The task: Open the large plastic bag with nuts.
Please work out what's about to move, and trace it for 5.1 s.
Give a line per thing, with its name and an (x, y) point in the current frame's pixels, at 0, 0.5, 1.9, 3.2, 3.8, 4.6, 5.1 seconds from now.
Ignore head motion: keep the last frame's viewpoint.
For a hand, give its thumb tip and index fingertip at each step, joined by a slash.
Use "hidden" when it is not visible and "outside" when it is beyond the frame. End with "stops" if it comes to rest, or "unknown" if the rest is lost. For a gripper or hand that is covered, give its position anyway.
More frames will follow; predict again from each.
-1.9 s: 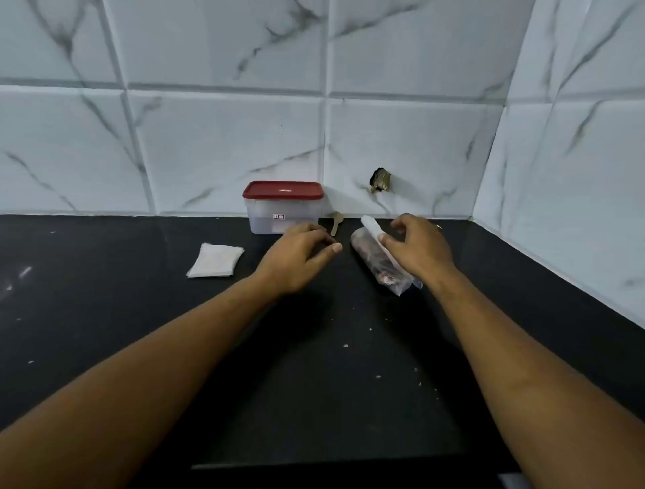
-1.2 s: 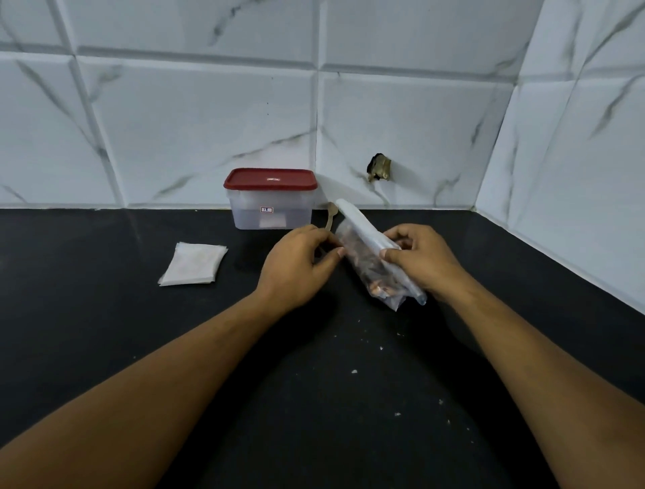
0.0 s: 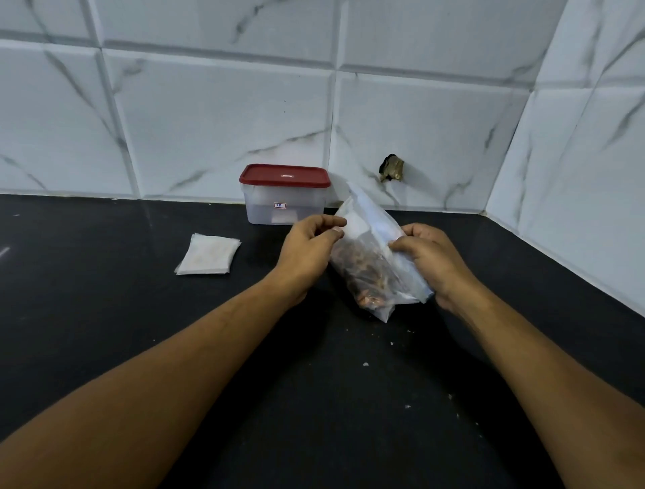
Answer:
clear zip bag of nuts: (373, 258) (374, 260) (381, 249) (363, 250) (359, 244) (351, 234) (349, 231)
left hand: (336, 230)/(345, 224) (343, 228)/(351, 227) (366, 213)/(369, 215) (345, 200)/(353, 200) (331, 134)/(326, 143) (347, 96)/(334, 123) (316, 117)/(328, 116)
right hand: (390, 244)/(388, 244) (380, 246)/(394, 236) (387, 217)/(386, 222) (353, 238)/(360, 208) (374, 184)/(368, 180) (351, 135)/(353, 130) (338, 113)/(354, 121)

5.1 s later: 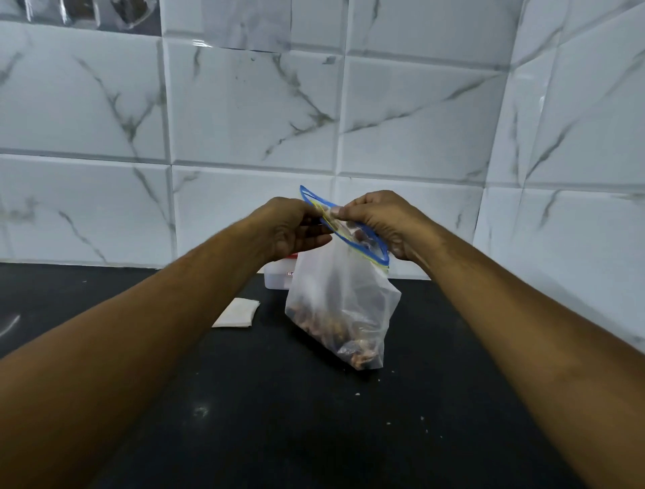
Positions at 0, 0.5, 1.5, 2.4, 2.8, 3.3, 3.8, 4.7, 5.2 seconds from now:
clear zip bag of nuts: (342, 289) (336, 291) (334, 293) (329, 293) (322, 292) (323, 293) (323, 294) (319, 281) (327, 280)
left hand: (319, 217)/(327, 217) (300, 202)/(300, 211) (316, 204)/(300, 204) (315, 194)/(308, 200) (313, 189)/(314, 207) (308, 195)/(302, 208) (316, 192)/(306, 209) (275, 182)/(278, 193) (318, 200)/(313, 203)
right hand: (332, 216)/(343, 219) (359, 218)/(353, 216) (337, 208)/(337, 209) (327, 196)/(331, 200) (330, 193)/(331, 203) (328, 206)/(333, 208) (326, 196)/(329, 207) (360, 207)/(355, 210) (340, 208)/(339, 201)

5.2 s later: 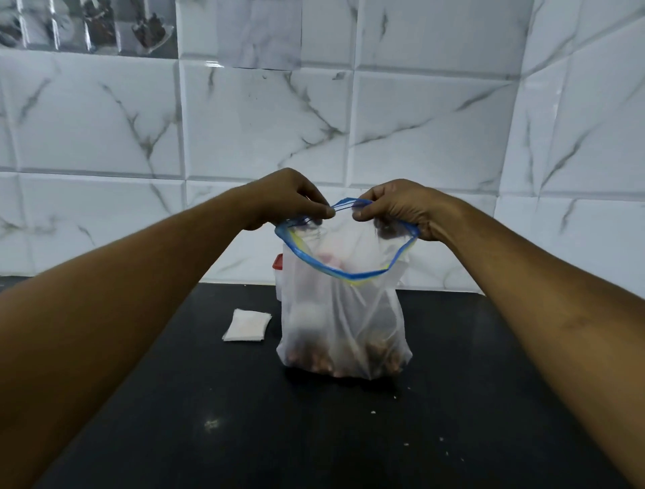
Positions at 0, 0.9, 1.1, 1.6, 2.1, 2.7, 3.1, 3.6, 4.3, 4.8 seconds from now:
clear zip bag of nuts: (343, 294) (324, 291) (320, 289) (322, 292) (319, 294) (326, 303) (328, 304) (330, 307) (351, 309) (345, 310)
left hand: (333, 214)/(327, 217) (339, 210)/(335, 211) (344, 195)/(343, 212) (335, 208)/(339, 199) (354, 193)/(337, 202) (339, 192)/(338, 209) (343, 197)/(337, 208) (332, 209)/(331, 219) (325, 214)/(328, 214) (320, 224)/(326, 220)
right hand: (354, 222)/(353, 215) (379, 215)/(375, 198) (366, 217)/(371, 200) (371, 203)/(368, 205) (369, 187)/(366, 196) (361, 208)/(359, 205) (364, 208)/(362, 199) (378, 226)/(380, 229) (373, 219)/(372, 217) (379, 230)/(377, 215)

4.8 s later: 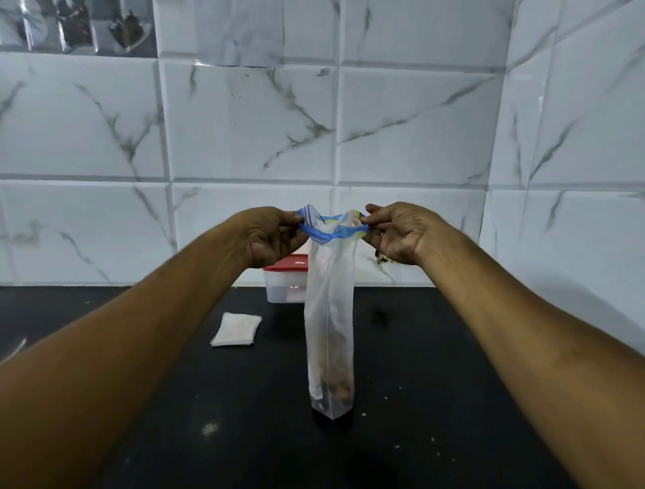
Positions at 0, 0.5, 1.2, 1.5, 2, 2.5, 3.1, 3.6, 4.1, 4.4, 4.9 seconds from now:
clear zip bag of nuts: (331, 311) (336, 317) (327, 278) (325, 286) (334, 308) (338, 315) (338, 316) (331, 306) (338, 309) (330, 291) (328, 278)
left hand: (303, 223)/(308, 219) (322, 228)/(319, 232) (275, 225)/(276, 198) (268, 228)/(273, 210) (308, 242)/(288, 257) (331, 230)/(317, 245) (331, 233)/(328, 248) (299, 231)/(287, 242) (298, 260)/(286, 268) (269, 231)/(272, 234) (263, 234)/(264, 211)
right hand: (363, 227)/(361, 213) (352, 231)/(356, 232) (388, 229)/(388, 212) (392, 238)/(388, 216) (374, 226)/(375, 228) (334, 266)/(336, 260) (347, 282)/(342, 263) (377, 225)/(368, 234) (368, 240)/(374, 225) (394, 241)/(397, 229) (398, 241)/(390, 228)

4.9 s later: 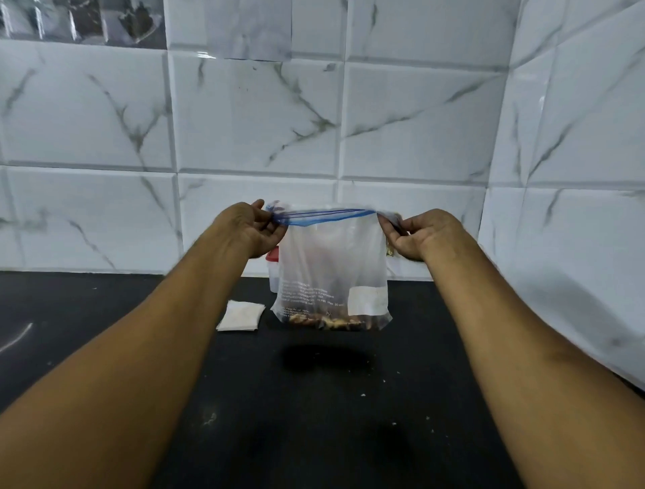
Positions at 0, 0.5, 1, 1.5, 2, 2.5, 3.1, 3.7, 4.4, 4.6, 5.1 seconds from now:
clear zip bag of nuts: (332, 268) (332, 280) (333, 292) (331, 298) (338, 293) (321, 285) (331, 307) stops
left hand: (271, 224)/(271, 203) (269, 224)/(266, 216) (273, 215)/(272, 235) (279, 223)/(279, 250) (317, 251)/(312, 269) (278, 229)/(284, 224) (282, 256)/(280, 272) (337, 261)/(325, 266) (334, 253)/(327, 267) (340, 236)/(331, 260) (327, 256)/(324, 266)
right hand: (400, 235)/(392, 222) (408, 235)/(396, 229) (366, 229)/(387, 242) (328, 247)/(333, 251) (334, 243)/(343, 246) (374, 226)/(373, 224) (379, 250)/(380, 250) (339, 289)/(335, 274) (348, 261)/(347, 262) (342, 256)/(341, 256) (337, 255)/(337, 256)

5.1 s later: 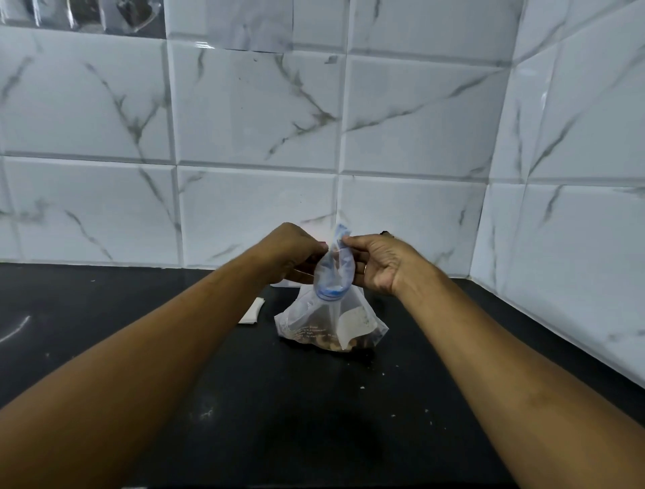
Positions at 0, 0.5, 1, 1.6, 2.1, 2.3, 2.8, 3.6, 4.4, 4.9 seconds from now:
clear zip bag of nuts: (332, 302) (331, 290) (332, 279) (338, 303) (333, 302) (329, 303) (328, 297) (339, 306) (338, 319) (338, 316)
left hand: (328, 248)/(325, 259) (298, 238)/(300, 243) (276, 230)/(278, 228) (336, 250)/(321, 264) (335, 254)/(335, 266) (341, 243)/(338, 257) (325, 252)/(330, 258) (293, 265)/(291, 272) (337, 279)/(346, 280) (334, 268)/(336, 278)
right hand: (338, 248)/(337, 249) (369, 248)/(367, 246) (402, 243)/(408, 233) (367, 253)/(371, 274) (352, 262)/(348, 259) (352, 259)/(348, 252) (358, 252)/(354, 251) (392, 255)/(388, 254) (354, 287)/(351, 306) (339, 274)/(336, 272)

